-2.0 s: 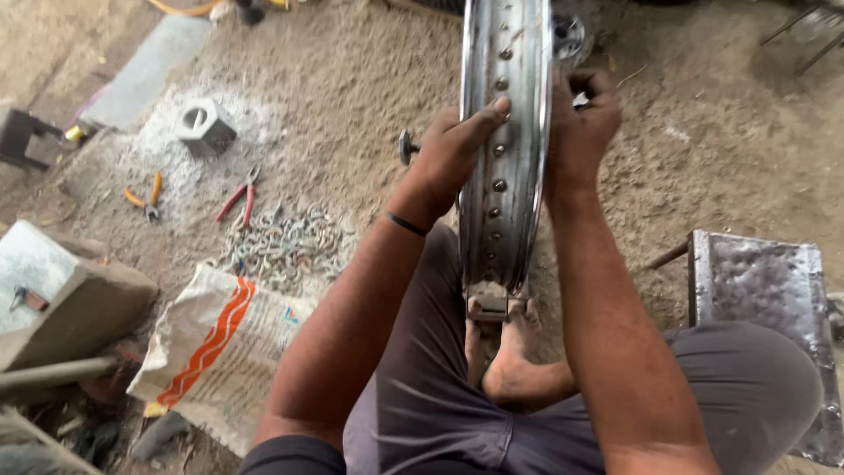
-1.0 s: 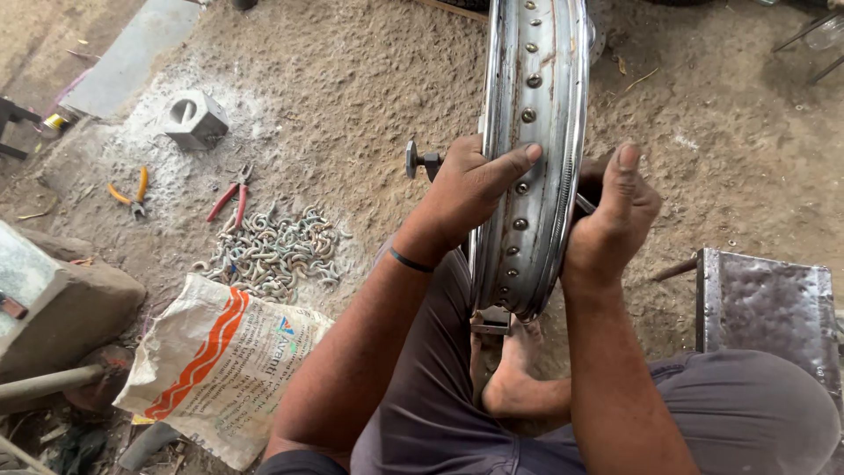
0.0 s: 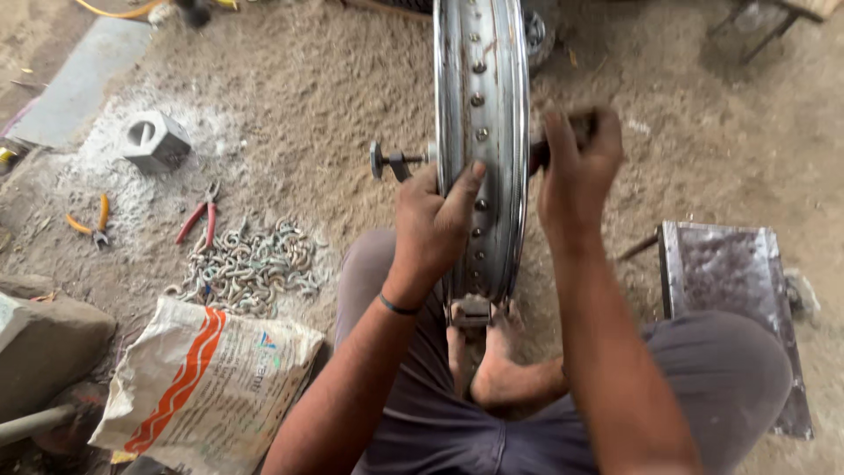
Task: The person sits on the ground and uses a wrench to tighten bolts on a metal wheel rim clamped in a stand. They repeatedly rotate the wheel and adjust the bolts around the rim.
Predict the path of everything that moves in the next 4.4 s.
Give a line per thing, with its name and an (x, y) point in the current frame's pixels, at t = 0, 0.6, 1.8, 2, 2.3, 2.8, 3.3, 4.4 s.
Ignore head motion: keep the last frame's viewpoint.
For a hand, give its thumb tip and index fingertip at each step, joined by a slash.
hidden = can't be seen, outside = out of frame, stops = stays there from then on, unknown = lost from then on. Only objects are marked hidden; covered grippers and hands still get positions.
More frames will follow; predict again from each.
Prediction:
chrome spoked wheel rim: (481, 145) (474, 145) (481, 159) (490, 171) (489, 146) (447, 153) (442, 155) (491, 144)
small metal spoke wrench: hidden hidden hidden hidden (590, 184) (599, 181) (602, 180) (609, 175)
left hand: (478, 163)/(472, 190) (476, 170)/(478, 170) (477, 155)/(477, 175) (486, 157)/(484, 171) (465, 185)/(463, 191) (473, 307)/(475, 295) (473, 304)/(475, 293) (463, 264)/(451, 220)
right hand: (536, 106)/(555, 114) (510, 96)/(497, 104) (538, 172)/(539, 211) (543, 183)/(556, 210) (610, 175)/(596, 183) (617, 183)/(605, 178) (618, 182)/(606, 180) (627, 179)/(616, 177)

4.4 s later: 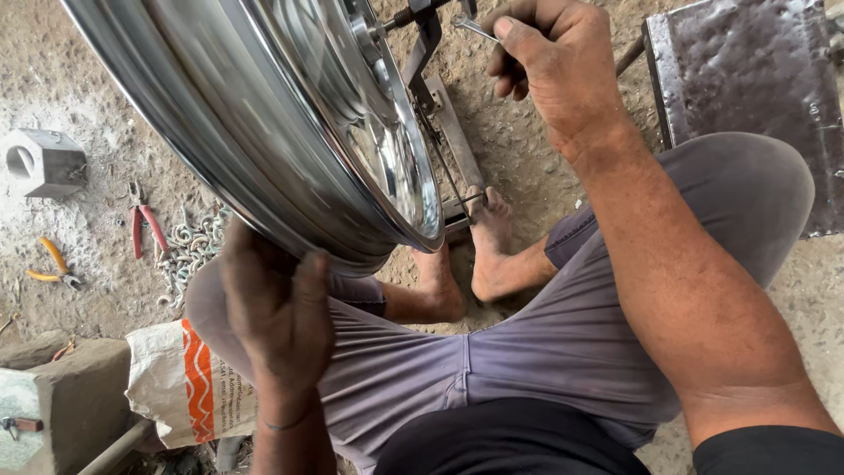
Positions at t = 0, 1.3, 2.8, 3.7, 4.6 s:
left hand: (319, 264)/(274, 223) (388, 257)/(377, 242) (393, 251)/(388, 241) (341, 243)/(304, 229) (395, 259)/(381, 239)

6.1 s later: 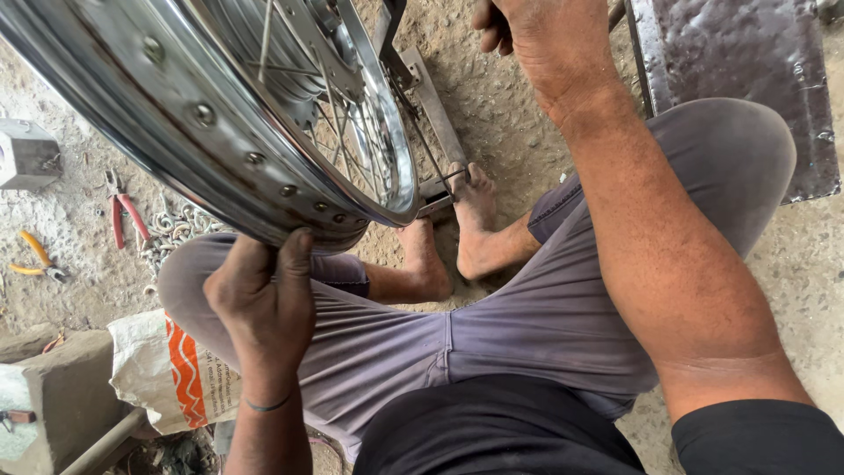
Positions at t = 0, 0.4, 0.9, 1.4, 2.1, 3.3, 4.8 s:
chrome spoked wheel rim: (231, 73) (220, 76) (248, 106) (190, 80) (205, 109) (209, 115) (232, 101)
left hand: (302, 232)/(302, 226) (274, 222)/(276, 221) (107, 78)/(116, 105) (240, 178)/(214, 151) (257, 190)/(262, 157) (224, 149)/(240, 128) (232, 111)/(263, 128)
right hand: outside outside (446, 19)/(434, 29) (403, 87)/(394, 90) (247, 63)/(249, 74) (349, 100)/(365, 138) (356, 72)/(378, 96)

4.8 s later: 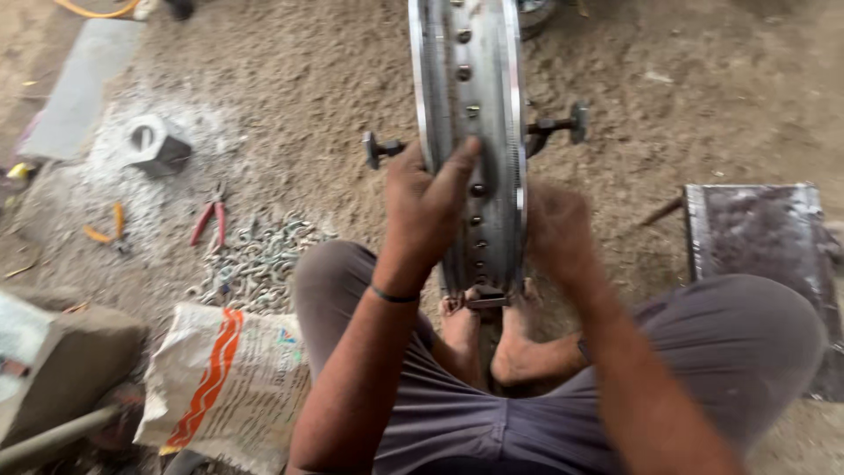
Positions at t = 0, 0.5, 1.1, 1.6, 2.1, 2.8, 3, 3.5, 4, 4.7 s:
chrome spoked wheel rim: (470, 139) (469, 122) (465, 133) (452, 123) (457, 126) (461, 115) (456, 118) (459, 103) (485, 123) (419, 125)
small metal spoke wrench: hidden (531, 161) hidden hidden hidden hidden hidden hidden hidden (588, 112)
left hand: (470, 143)/(472, 162) (477, 165)/(471, 159) (466, 168)/(465, 162) (456, 168)/(456, 161) (463, 160)/(452, 176) (463, 149)/(455, 170) (452, 126)/(448, 149) (463, 147)/(458, 143) (459, 145)/(465, 167) (461, 277)/(462, 268)
right hand: (527, 157)/(525, 178) (537, 138)/(530, 159) (514, 117)/(509, 134) (512, 141)/(527, 164) (516, 136)/(518, 163) (542, 111)/(536, 146) (511, 192)/(503, 204) (536, 64)/(527, 111) (528, 168)/(526, 170) (598, 120)/(597, 136)

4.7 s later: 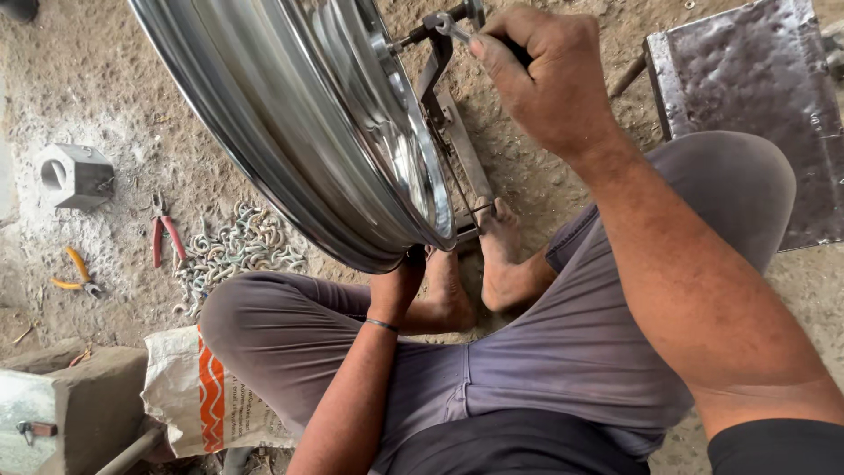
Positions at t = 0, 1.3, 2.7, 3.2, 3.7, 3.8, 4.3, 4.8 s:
chrome spoked wheel rim: (310, 99) (299, 103) (298, 96) (284, 110) (190, 40) (270, 104) (257, 147) (264, 137)
small metal spoke wrench: (460, 33) (464, 44) (458, 43) (425, 62) (370, 94) (354, 103) (359, 130) (345, 114)
left hand: (420, 244)/(418, 233) (417, 241)/(416, 233) (407, 246)/(406, 235) (325, 221)/(304, 203) (182, 143)/(202, 162) (219, 146)/(242, 173) (287, 192)/(317, 195) (287, 185)/(324, 184)
right hand: (475, 40)/(484, 59) (486, 52)/(496, 69) (486, 49)/(497, 65) (436, 171)/(451, 163) (440, 99)/(443, 107) (425, 73)/(426, 85) (356, 93)/(364, 102) (337, 61)/(337, 63)

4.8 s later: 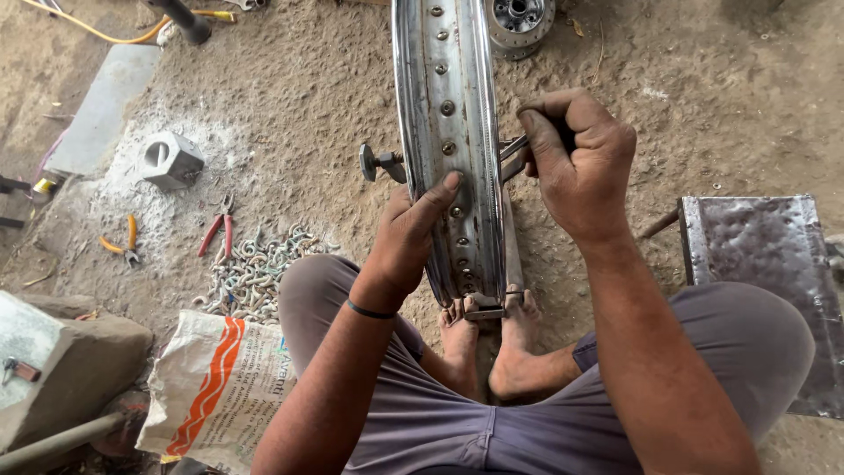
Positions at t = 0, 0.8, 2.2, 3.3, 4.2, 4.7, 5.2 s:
chrome spoked wheel rim: (448, 142) (455, 146) (458, 140) (453, 144) (460, 133) (472, 112) (487, 139)
small metal spoke wrench: (514, 146) (515, 172) (526, 169) hidden (527, 197) hidden hidden
left hand: (450, 179)/(466, 191) (460, 191)/(473, 194) (461, 188)/(460, 196) (458, 197)/(459, 187) (464, 207)/(468, 202) (432, 151)/(426, 167) (488, 191)/(485, 171)
right hand: (528, 112)/(527, 113) (524, 138)/(527, 170) (542, 175)/(535, 177) (507, 211)/(502, 212) (492, 209)/(521, 191) (512, 226)/(508, 239) (534, 175)/(532, 176)

